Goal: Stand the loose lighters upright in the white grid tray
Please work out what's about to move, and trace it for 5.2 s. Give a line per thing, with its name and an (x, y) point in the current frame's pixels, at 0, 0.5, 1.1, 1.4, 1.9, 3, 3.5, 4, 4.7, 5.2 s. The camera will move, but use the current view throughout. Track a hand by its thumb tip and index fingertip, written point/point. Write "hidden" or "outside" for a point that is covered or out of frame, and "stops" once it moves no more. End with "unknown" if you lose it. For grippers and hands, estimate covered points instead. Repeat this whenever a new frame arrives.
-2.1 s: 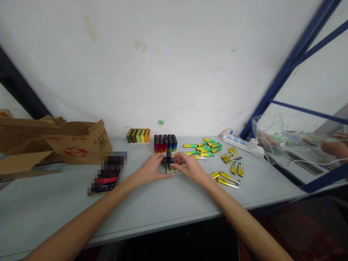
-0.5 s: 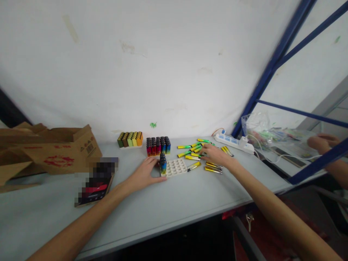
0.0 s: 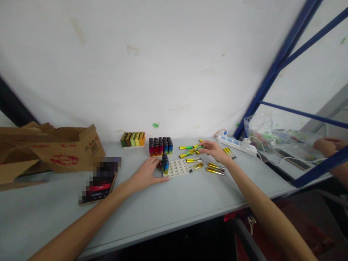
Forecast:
green-yellow lighter: (197, 148) (188, 145) (191, 149) (191, 149) (177, 153) (166, 171) stops
green-yellow lighter: hidden hidden hidden hidden hidden hidden (188, 154) (192, 151) (187, 152) (194, 150)
right hand: (199, 151)/(199, 146) (191, 141)/(188, 142) (187, 146)/(192, 156) (186, 147)/(192, 156) (178, 157)/(176, 156) (180, 158)/(179, 158) (190, 155)/(190, 154) (192, 143)/(191, 144) (185, 148)/(183, 152) (189, 148)/(195, 156)

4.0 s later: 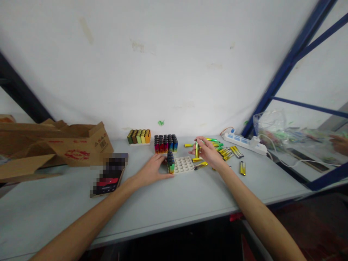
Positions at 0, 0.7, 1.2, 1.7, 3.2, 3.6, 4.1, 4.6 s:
green-yellow lighter: (197, 149) (192, 150) (200, 147) (188, 148) (178, 156) stops
right hand: (198, 140)/(196, 141) (190, 146)/(188, 149) (194, 146)/(201, 154) (187, 150)/(185, 149) (177, 155)/(177, 153) (175, 157)/(174, 155) (201, 147)/(195, 146) (205, 151)/(204, 150)

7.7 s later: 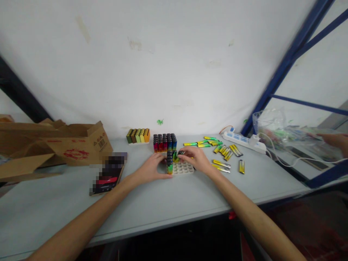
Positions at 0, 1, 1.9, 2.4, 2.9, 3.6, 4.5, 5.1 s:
green-yellow lighter: (190, 144) (190, 144) (189, 146) (197, 141) (195, 143) (194, 146) (177, 160) (175, 161)
right hand: (178, 157)/(178, 156) (173, 160)/(174, 154) (194, 147)/(193, 146) (200, 133)/(199, 135) (196, 136)/(192, 144) (193, 139)/(189, 148) (177, 157)/(177, 157) (188, 148)/(187, 149)

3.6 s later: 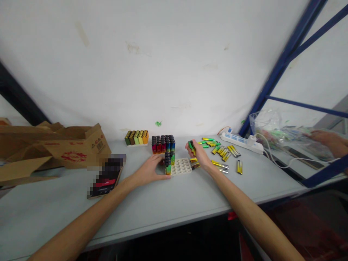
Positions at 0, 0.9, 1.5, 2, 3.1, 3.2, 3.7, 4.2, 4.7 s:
green-yellow lighter: (191, 147) (175, 162) (173, 162) (173, 162) (173, 162) (173, 162) (173, 162) (173, 162) hidden
green-yellow lighter: hidden hidden hidden (200, 147) (200, 143) (200, 144) (198, 147) (189, 150) (177, 163)
right hand: (191, 140)/(187, 149) (175, 159)/(175, 158) (186, 150)/(185, 150) (205, 149)/(203, 146) (202, 134)/(196, 143) (202, 134)/(197, 146) (195, 141)/(197, 150) (189, 143)/(184, 148) (179, 160)/(180, 158)

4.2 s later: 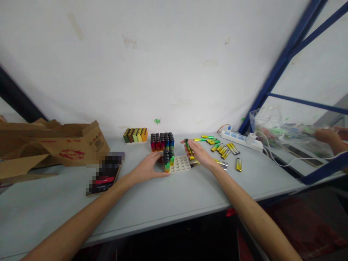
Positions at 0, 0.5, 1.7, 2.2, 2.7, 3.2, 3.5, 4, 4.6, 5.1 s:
green-yellow lighter: (188, 147) (176, 160) (172, 162) (172, 162) (172, 162) (172, 162) (172, 162) (172, 162) (172, 162) hidden
green-yellow lighter: (200, 140) (200, 140) (200, 139) (196, 140) (195, 141) (196, 142) (193, 145) (192, 144) (178, 159) (171, 163)
right hand: (188, 141)/(183, 145) (178, 158)/(179, 155) (206, 142)/(200, 137) (198, 140)/(196, 135) (196, 136)/(196, 138) (195, 135)/(193, 144) (192, 141)/(193, 149) (193, 136)/(189, 145) (179, 158)/(181, 155) (172, 168)/(175, 162)

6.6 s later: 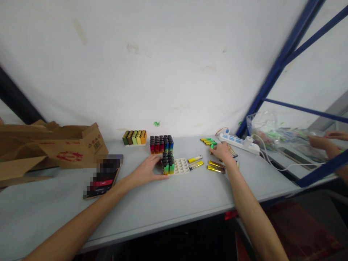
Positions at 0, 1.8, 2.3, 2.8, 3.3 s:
green-yellow lighter: (213, 148) (194, 146) (178, 157) (174, 158) (175, 159)
right hand: (209, 149)/(215, 150) (189, 145)/(189, 148) (178, 156)/(178, 153) (177, 158)/(176, 156) (214, 146)/(209, 139)

